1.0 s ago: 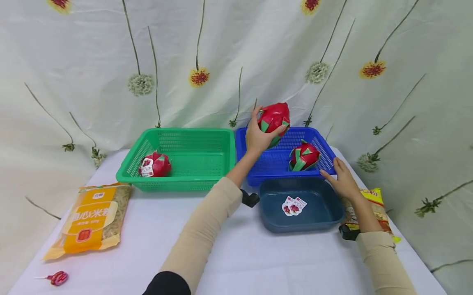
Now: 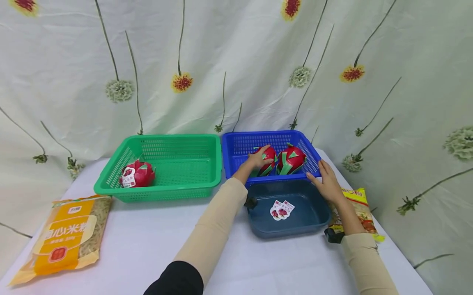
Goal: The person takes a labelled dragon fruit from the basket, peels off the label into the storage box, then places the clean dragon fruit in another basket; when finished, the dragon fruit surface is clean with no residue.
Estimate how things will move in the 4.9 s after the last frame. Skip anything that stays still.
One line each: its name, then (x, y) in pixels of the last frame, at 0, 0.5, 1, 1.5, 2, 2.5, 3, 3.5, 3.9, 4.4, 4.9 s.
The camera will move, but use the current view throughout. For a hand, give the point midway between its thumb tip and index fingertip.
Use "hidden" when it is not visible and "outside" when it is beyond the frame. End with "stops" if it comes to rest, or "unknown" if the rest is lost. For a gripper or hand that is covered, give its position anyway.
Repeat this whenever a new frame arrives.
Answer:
left hand: (261, 152) (257, 155) (258, 151) (238, 143) (123, 167) (101, 188) stops

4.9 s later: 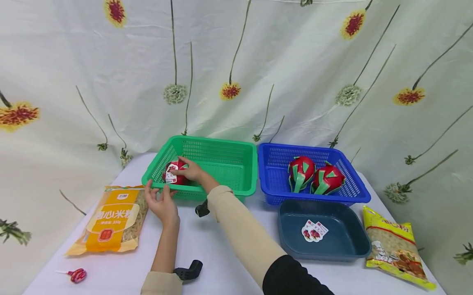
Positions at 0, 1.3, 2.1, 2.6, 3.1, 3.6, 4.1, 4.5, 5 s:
red dragon fruit with green tips: (178, 173) (186, 173) (193, 157) (239, 188) (247, 250) (235, 230) (235, 229) stops
white and red fruit label sticker: (171, 173) (181, 173) (189, 156) (241, 198) (253, 259) (241, 236) (240, 235) (241, 235) (243, 227)
right hand: (166, 164) (172, 166) (180, 148) (230, 184) (237, 246) (228, 218) (234, 219) (234, 224) (237, 225)

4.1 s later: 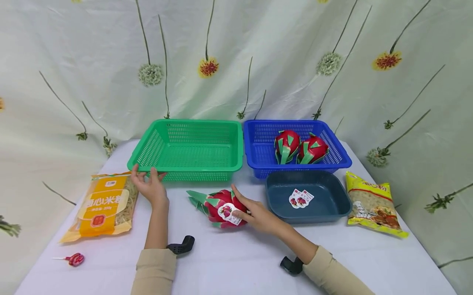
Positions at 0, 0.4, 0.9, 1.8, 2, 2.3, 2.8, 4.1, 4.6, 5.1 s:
white and red fruit label sticker: (230, 213) (231, 213) (232, 206) (228, 212) (227, 212) (225, 209) (229, 210) (279, 202) (307, 198) (303, 197)
left hand: (136, 165) (136, 165) (131, 164) (214, 211) (212, 211) (210, 208) (213, 208) (218, 210) stops
right hand: (224, 199) (224, 203) (226, 204) (221, 211) (223, 206) (230, 198) (230, 201) (284, 191) (302, 186) (289, 191)

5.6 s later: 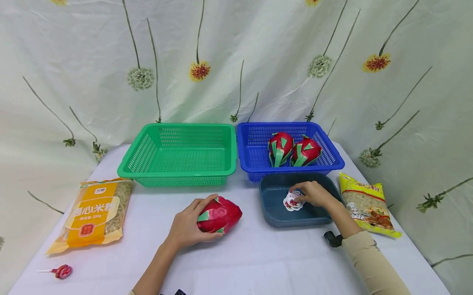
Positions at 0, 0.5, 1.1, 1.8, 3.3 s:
red dragon fruit with green tips: (220, 216) (220, 216) (219, 216) (219, 215) (289, 145)
left hand: (210, 215) (210, 215) (210, 215) (210, 215) (282, 139)
right hand: (282, 196) (281, 198) (282, 197) (287, 187) unknown

